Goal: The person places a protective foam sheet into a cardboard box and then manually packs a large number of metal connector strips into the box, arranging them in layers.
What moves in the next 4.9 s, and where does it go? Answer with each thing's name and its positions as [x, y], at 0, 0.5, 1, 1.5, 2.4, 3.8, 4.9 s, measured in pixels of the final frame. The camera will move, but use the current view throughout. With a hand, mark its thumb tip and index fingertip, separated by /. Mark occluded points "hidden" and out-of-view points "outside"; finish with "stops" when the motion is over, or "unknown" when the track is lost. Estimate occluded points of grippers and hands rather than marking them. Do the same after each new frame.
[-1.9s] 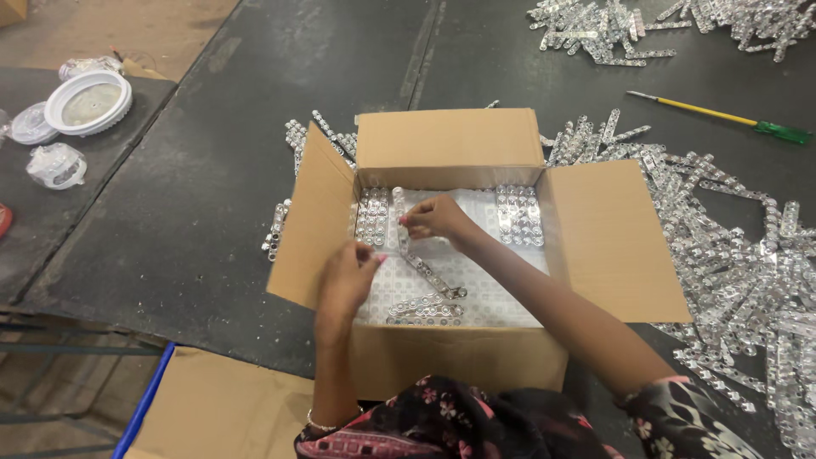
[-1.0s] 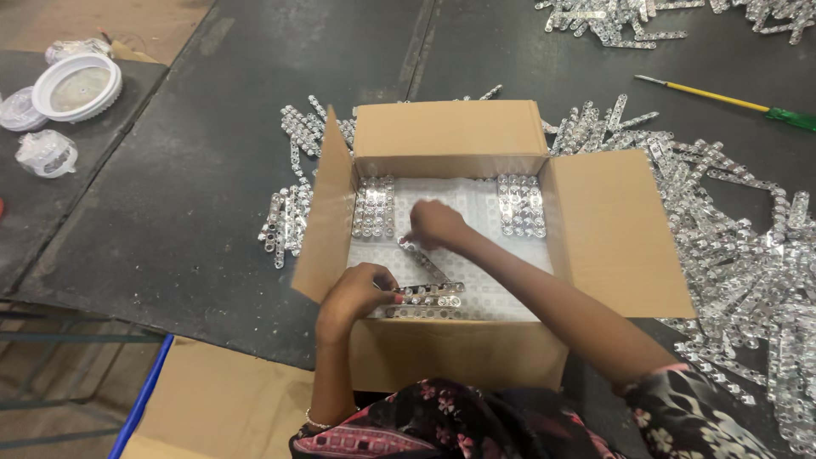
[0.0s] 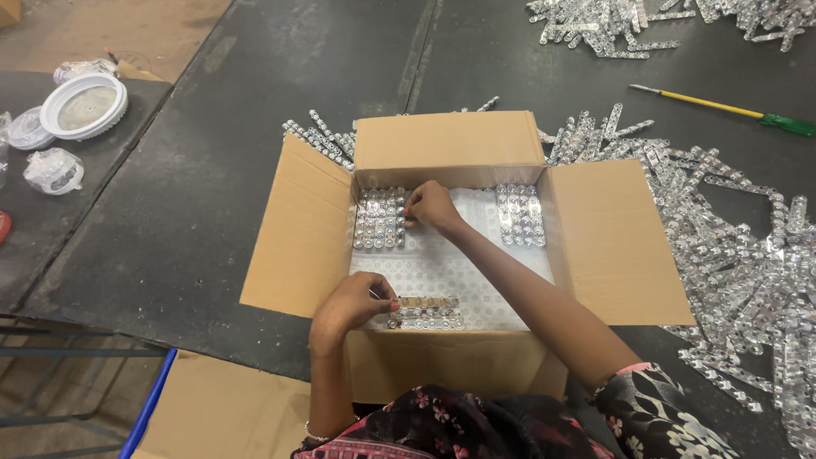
metal connector strip: [426, 302] [423, 299] [419, 271] [442, 245] [414, 222] stops
metal connector strip: [426, 314] [426, 314] [426, 314] [426, 314] [415, 283] [428, 228] [420, 223]
metal connector strip: [425, 324] [425, 324] [425, 324] [425, 324] [425, 324] [439, 339] [389, 289]
left hand: [398, 308]/[387, 302] [390, 287]/[387, 289] [392, 240]/[399, 242] [407, 263]/[398, 253] [412, 283]/[405, 282] [435, 338]/[432, 334] [362, 237]/[364, 241]
right hand: [406, 210]/[408, 212] [409, 212]/[415, 221] [419, 257]/[418, 275] [440, 233]/[440, 238] [415, 214]/[420, 219] [432, 221]/[437, 228] [395, 271]/[396, 280]

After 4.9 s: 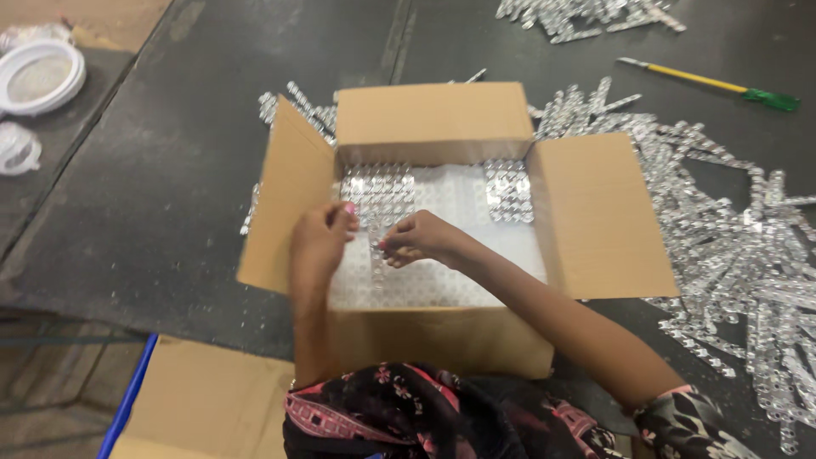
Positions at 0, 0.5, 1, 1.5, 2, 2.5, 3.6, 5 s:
metal connector strip: [377, 259] [342, 266] [339, 272] stops
bunch of metal connector strips: hidden hidden hidden hidden [735, 243] [710, 239] [798, 207] [399, 207]
left hand: [350, 206]/[351, 210] [306, 213]/[312, 219] [297, 203]/[307, 204] [392, 342]/[410, 272] [352, 369]/[379, 312] [310, 374]/[339, 336] [450, 270]/[463, 267] [394, 189]/[412, 181]
right hand: [383, 241]/[384, 250] [346, 260]/[352, 265] [341, 341]/[356, 340] [663, 328]/[646, 326] [742, 304]/[772, 304] [648, 262]/[686, 221] [787, 204]/[799, 186] [417, 246]/[415, 224]

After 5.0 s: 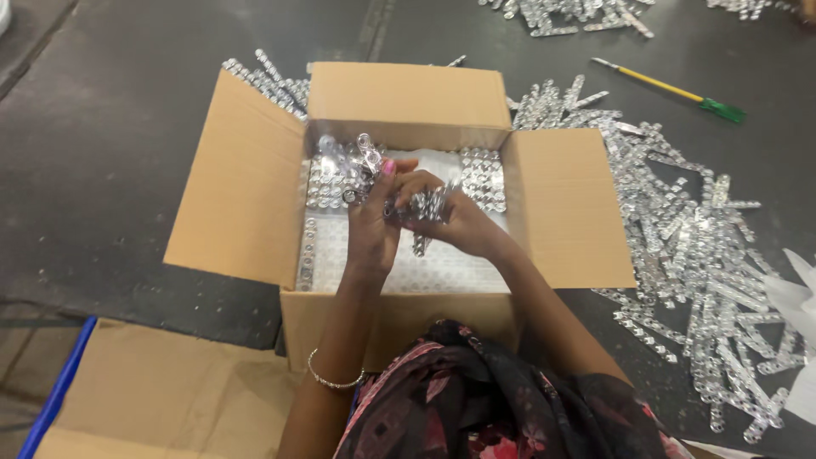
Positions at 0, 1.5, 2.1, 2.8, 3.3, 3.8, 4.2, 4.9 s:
bunch of metal connector strips: [389, 189] [350, 237] [347, 233] [350, 236] stops
metal connector strip: hidden [391, 160] [382, 174] stops
metal connector strip: hidden [404, 257] [404, 257] [404, 257] [401, 257] [406, 180] stops
left hand: [385, 169]/[402, 163] [343, 210]/[348, 203] [345, 210]/[348, 205] [343, 209]/[350, 207] [338, 210]/[344, 206] stops
right hand: [406, 230]/[404, 207] [406, 186]/[403, 182] [408, 216]/[394, 200] [388, 217]/[388, 206] [390, 258]/[416, 252] [399, 174]/[424, 184] [394, 166]/[405, 156] [436, 279]/[449, 265]

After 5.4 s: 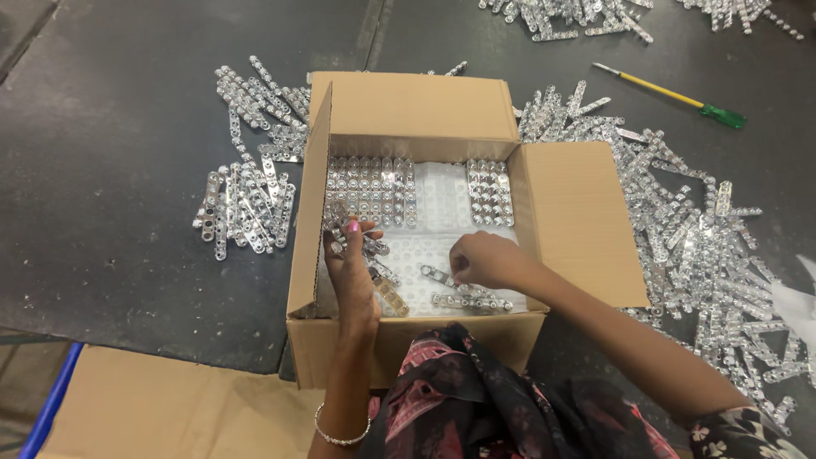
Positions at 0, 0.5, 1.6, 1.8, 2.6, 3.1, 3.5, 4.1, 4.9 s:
bunch of metal connector strips: [366, 258] [369, 257] [372, 258] [376, 257] [382, 260] [390, 259] [396, 253] stops
metal connector strip: [453, 282] [441, 220] [433, 197] [431, 191] [424, 194] stops
metal connector strip: hidden hidden hidden hidden hidden hidden [408, 239] [448, 203] [436, 191]
left hand: [353, 226]/[353, 221] [355, 225]/[356, 219] [359, 224]/[368, 222] [358, 224]/[376, 227] [363, 230]/[367, 218] [388, 229]/[387, 214] [403, 232]/[394, 214] [392, 226]/[400, 220] [394, 226]/[403, 217]
right hand: [458, 284]/[461, 276] [442, 194]/[450, 202] [423, 195]/[449, 208] [419, 192]/[445, 199] [411, 192]/[424, 178] [406, 243]/[405, 239] [408, 230]/[408, 232] [455, 188]/[453, 198] [438, 171]/[442, 175]

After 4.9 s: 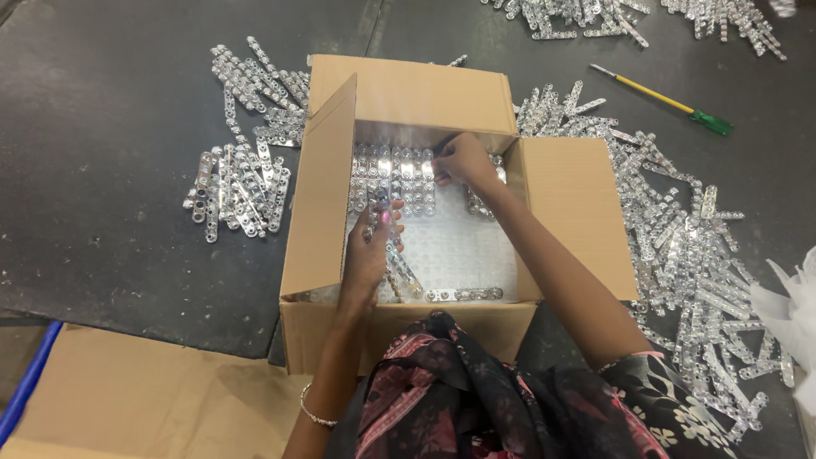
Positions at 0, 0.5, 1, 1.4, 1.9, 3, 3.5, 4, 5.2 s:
bunch of metal connector strips: [391, 247] [390, 249] [391, 254] [391, 257] [391, 258] [380, 253] [380, 254] [378, 251] [418, 178]
metal connector strip: hidden hidden [401, 234] [444, 186] [437, 186] [436, 184] [436, 184] [436, 184] hidden
metal connector strip: hidden hidden hidden hidden hidden [431, 246] [450, 182] stops
left hand: [388, 215]/[396, 207] [387, 216]/[396, 207] [390, 224]/[399, 222] [390, 224]/[399, 214] [390, 225]/[397, 214] [379, 217]/[390, 208] [382, 219]/[392, 209] [381, 220]/[393, 209] [426, 200]/[428, 202]
right hand: [433, 162]/[437, 167] [429, 159]/[435, 168] [400, 216]/[398, 210] [449, 169]/[450, 174] [444, 168]/[449, 175] [433, 242]/[432, 243] [454, 181]/[459, 187] [451, 179]/[457, 184] [471, 172]/[487, 181]

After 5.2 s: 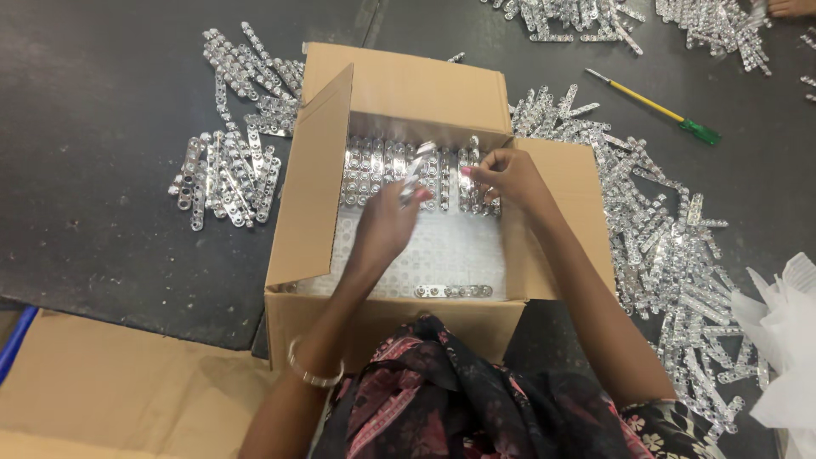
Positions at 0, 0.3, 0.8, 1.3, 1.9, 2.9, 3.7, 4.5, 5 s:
bunch of metal connector strips: [413, 173] [442, 149] [433, 147] [431, 149] [428, 149] [341, 176] [296, 184] [232, 237] [241, 246]
metal connector strip: [474, 171] [473, 170] [462, 174] [456, 174] [448, 178] hidden hidden hidden hidden
metal connector strip: hidden hidden hidden hidden hidden hidden hidden [337, 247] [319, 250]
left hand: [420, 196]/[421, 199] [453, 171]/[435, 166] [443, 171]/[426, 164] [450, 170]/[424, 169] [441, 172]/[420, 166] [357, 191]/[363, 209] [319, 191]/[333, 208] [215, 171]/[252, 170] [227, 180]/[265, 177]
right hand: [465, 170]/[480, 180] [462, 165]/[481, 174] [452, 168]/[474, 176] [445, 169]/[467, 169] [456, 202]/[461, 189] [400, 233]/[405, 175] [380, 212]/[371, 166] [344, 210]/[343, 215] [320, 215]/[326, 218]

